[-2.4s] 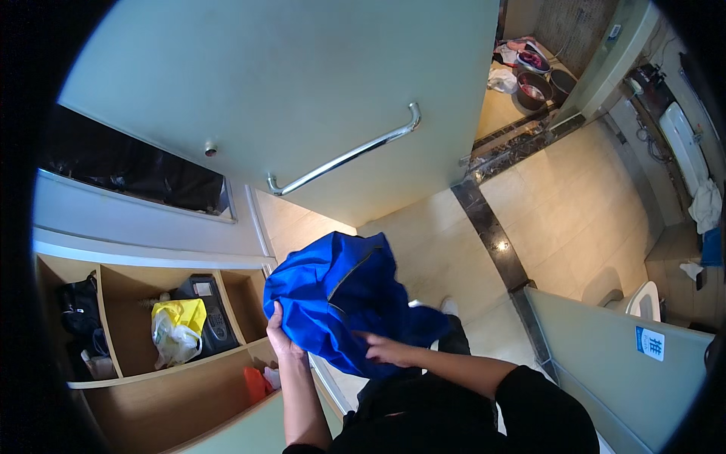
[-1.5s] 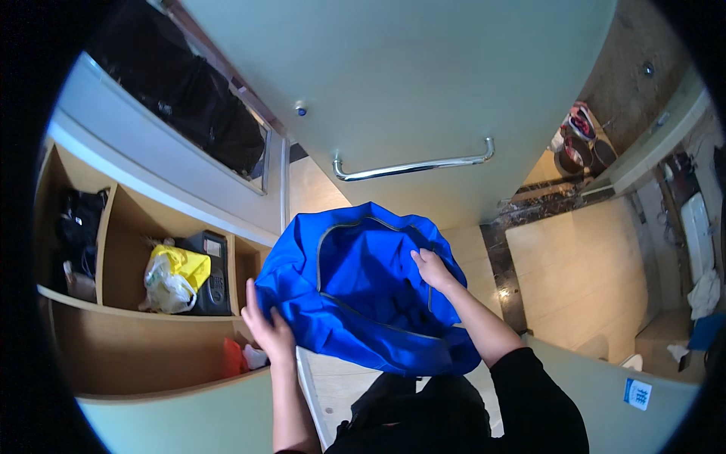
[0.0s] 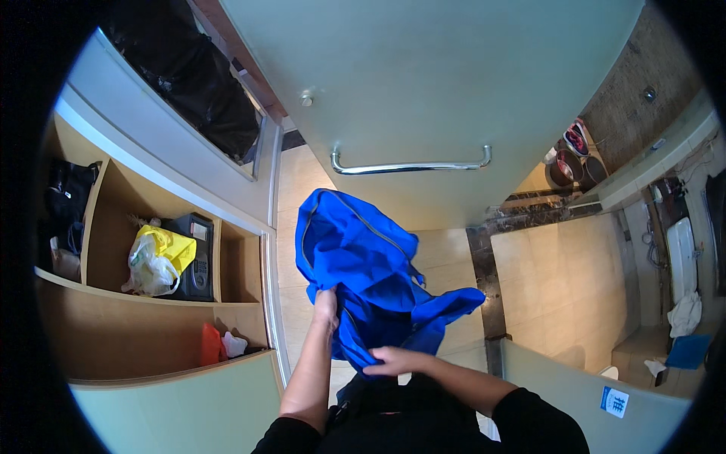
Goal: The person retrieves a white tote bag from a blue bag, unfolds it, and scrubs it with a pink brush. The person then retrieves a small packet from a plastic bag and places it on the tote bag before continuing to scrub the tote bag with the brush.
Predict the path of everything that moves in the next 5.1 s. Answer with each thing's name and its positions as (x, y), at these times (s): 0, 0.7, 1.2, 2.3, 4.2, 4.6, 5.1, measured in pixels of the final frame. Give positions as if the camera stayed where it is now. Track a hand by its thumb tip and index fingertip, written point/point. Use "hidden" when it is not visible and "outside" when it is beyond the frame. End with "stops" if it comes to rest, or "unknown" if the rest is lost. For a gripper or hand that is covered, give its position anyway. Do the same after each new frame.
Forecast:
large blue zippered bag: (365, 278) (407, 267) (358, 280) (357, 253) (330, 283) (280, 282) (237, 271)
bundle of black and purple patterned clothes: hidden hidden (372, 314) (414, 260) (371, 271) (323, 234) (263, 221)
left hand: (335, 278)/(341, 274) (340, 272)/(350, 262) (308, 280)/(316, 279) (395, 299)/(388, 286) (285, 266)/(303, 256) (284, 269)/(257, 236) (264, 244)/(257, 231)
right hand: (366, 371)/(365, 367) (410, 290)/(415, 273) (366, 305)/(364, 296) (407, 232)/(415, 224) (378, 259)/(374, 254) (335, 206)/(323, 206) (276, 194)/(274, 186)

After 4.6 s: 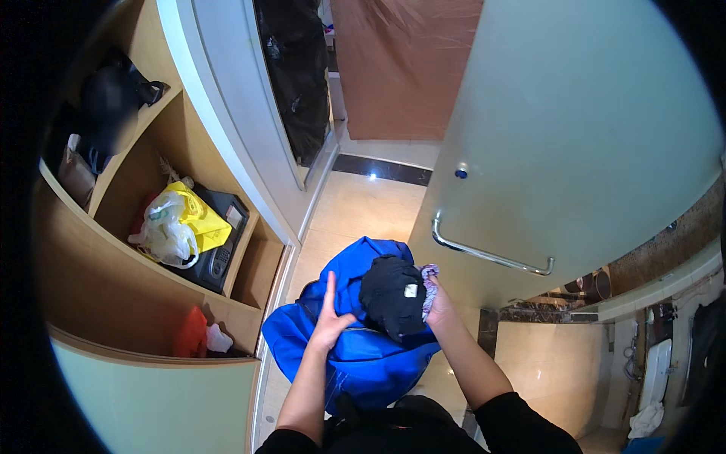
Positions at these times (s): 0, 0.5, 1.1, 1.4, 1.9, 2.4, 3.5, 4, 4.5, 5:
large blue zippered bag: (346, 329) (290, 298) (284, 219) (320, 181) (343, 138) (345, 134) (338, 132) (353, 122) (351, 134) (345, 156)
bundle of black and purple patterned clothes: (399, 295) (339, 260) (330, 190) (372, 154) (414, 123) (401, 119) (341, 102) hidden hidden hidden
left hand: (355, 318)/(331, 274) (331, 282)/(326, 266) (333, 205)/(331, 186) (333, 163)/(324, 151) (325, 121)/(325, 127) (315, 126)/(311, 130) (322, 136)/(315, 141) (334, 123)/(328, 127) (331, 137)/(324, 141) (323, 164)/(318, 171)
right hand: (421, 274)/(408, 269) (363, 239)/(362, 229) (337, 189)/(337, 181) (384, 151)/(388, 146) (418, 123)/(429, 118) (410, 117)/(409, 111) (342, 87)/(344, 91) (363, 66)/(364, 71) (372, 73)/(369, 74) (357, 95)/(356, 98)

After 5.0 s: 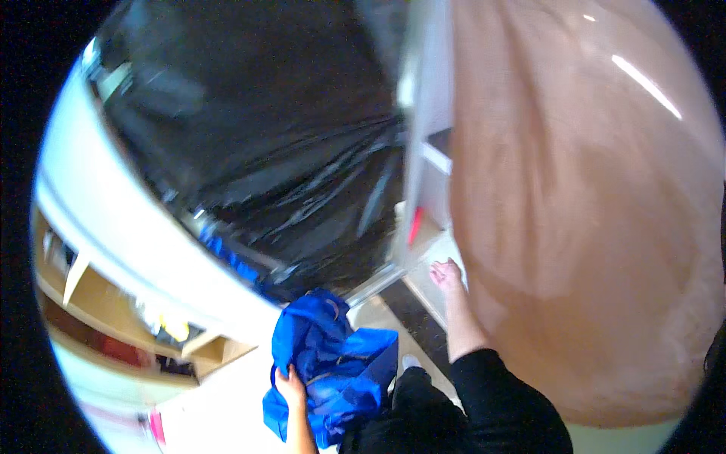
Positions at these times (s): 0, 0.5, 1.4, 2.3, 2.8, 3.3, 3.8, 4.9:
large blue zippered bag: (329, 369) (263, 394) outside outside hidden outside hidden hidden
left hand: (289, 368)/(282, 368) (228, 418)/(231, 411) outside outside unknown
right hand: (435, 264)/(435, 262) (298, 378)/(290, 353) outside unknown

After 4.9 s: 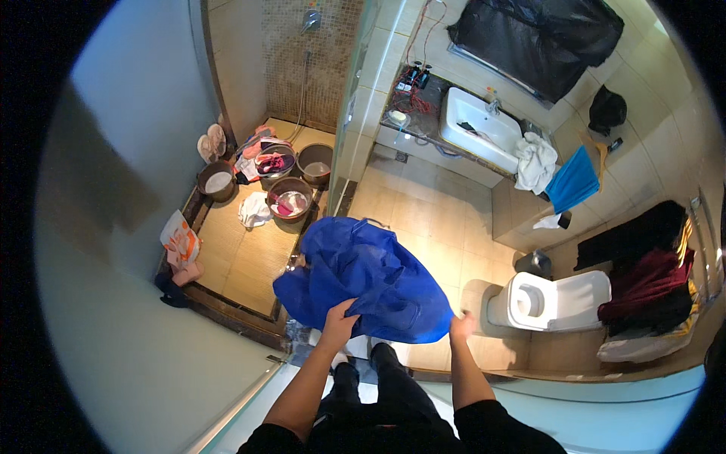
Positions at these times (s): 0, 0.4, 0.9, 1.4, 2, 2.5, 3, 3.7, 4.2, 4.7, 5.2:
large blue zippered bag: (361, 284) (327, 280) (378, 272) (420, 277) (399, 290) (395, 283) (364, 252) (342, 250) (330, 268) (332, 266) (343, 270)
left hand: (355, 314)/(359, 301) (291, 307)/(286, 290) (332, 270)/(307, 253) (407, 335)/(403, 348) (353, 343)/(351, 347) (355, 329)/(355, 330) (310, 307)/(312, 307) (243, 257)/(245, 257) (216, 207)/(217, 211) (211, 199)/(211, 203) (242, 215)/(241, 216)
right hand: (454, 314)/(461, 314) (374, 293)/(378, 295) (408, 265)/(408, 264) (445, 302)/(448, 301) (399, 300)/(416, 285) (413, 272)/(415, 270) (398, 233)/(400, 235) (347, 222)/(348, 227) (334, 226)/(335, 232) (325, 221)/(334, 220) (271, 204)/(271, 203)

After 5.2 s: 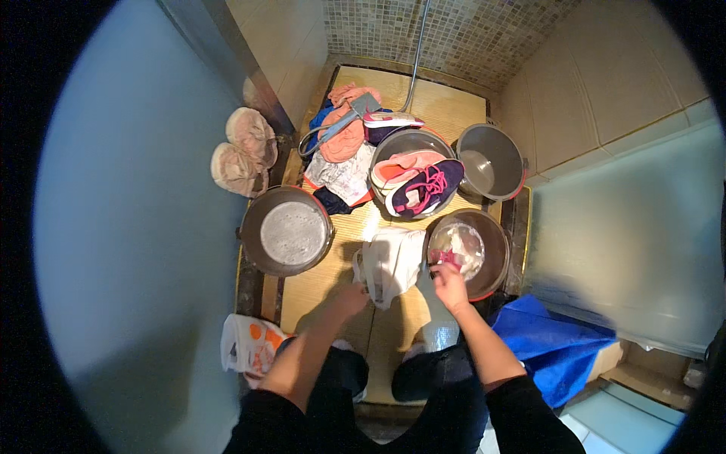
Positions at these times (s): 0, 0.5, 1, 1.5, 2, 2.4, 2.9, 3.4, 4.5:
white printed tote bag: (389, 263) (385, 265) (369, 259) (366, 268) (377, 283) (378, 281) (379, 276) (384, 287) (386, 281)
left hand: (368, 297)/(363, 294) (364, 264)/(359, 253) (347, 278)/(339, 252) (335, 265)/(331, 256) (361, 277)/(357, 271) (367, 270)/(374, 269) (345, 262)/(347, 256) (371, 269)/(379, 262) (373, 271)/(367, 266)
right hand: (437, 278)/(434, 273) (404, 267)/(404, 253) (400, 279)/(396, 257) (407, 262)/(417, 248) (397, 250)/(394, 248) (398, 255)/(402, 249) (415, 271)/(399, 257) (399, 265)/(404, 248) (404, 281)/(393, 265)

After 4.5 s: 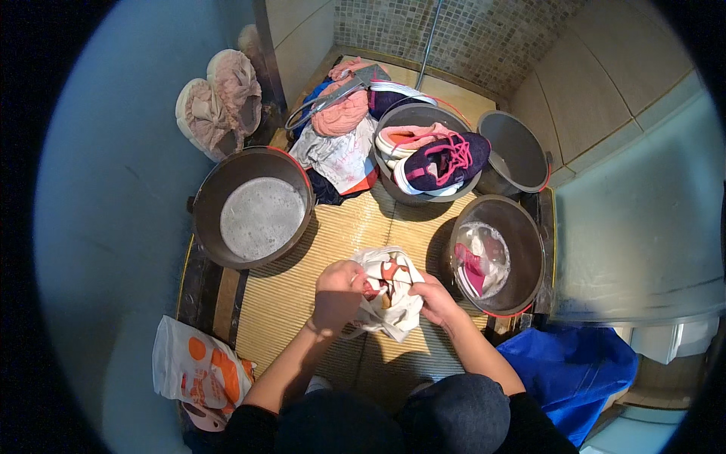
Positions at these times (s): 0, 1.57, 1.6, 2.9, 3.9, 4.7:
white printed tote bag: (386, 292) (369, 278) (369, 279) (399, 294) (364, 287) (385, 300)
left hand: (367, 276)/(359, 270) (355, 284)/(349, 261) (349, 283)/(343, 261) (347, 288)/(347, 283) (331, 247)/(356, 252) (368, 280)/(363, 274)
right hand: (410, 293)/(395, 273) (401, 274)/(396, 271) (406, 273)/(401, 267) (434, 254)/(425, 266) (383, 306)/(396, 290) (408, 290)/(411, 298)

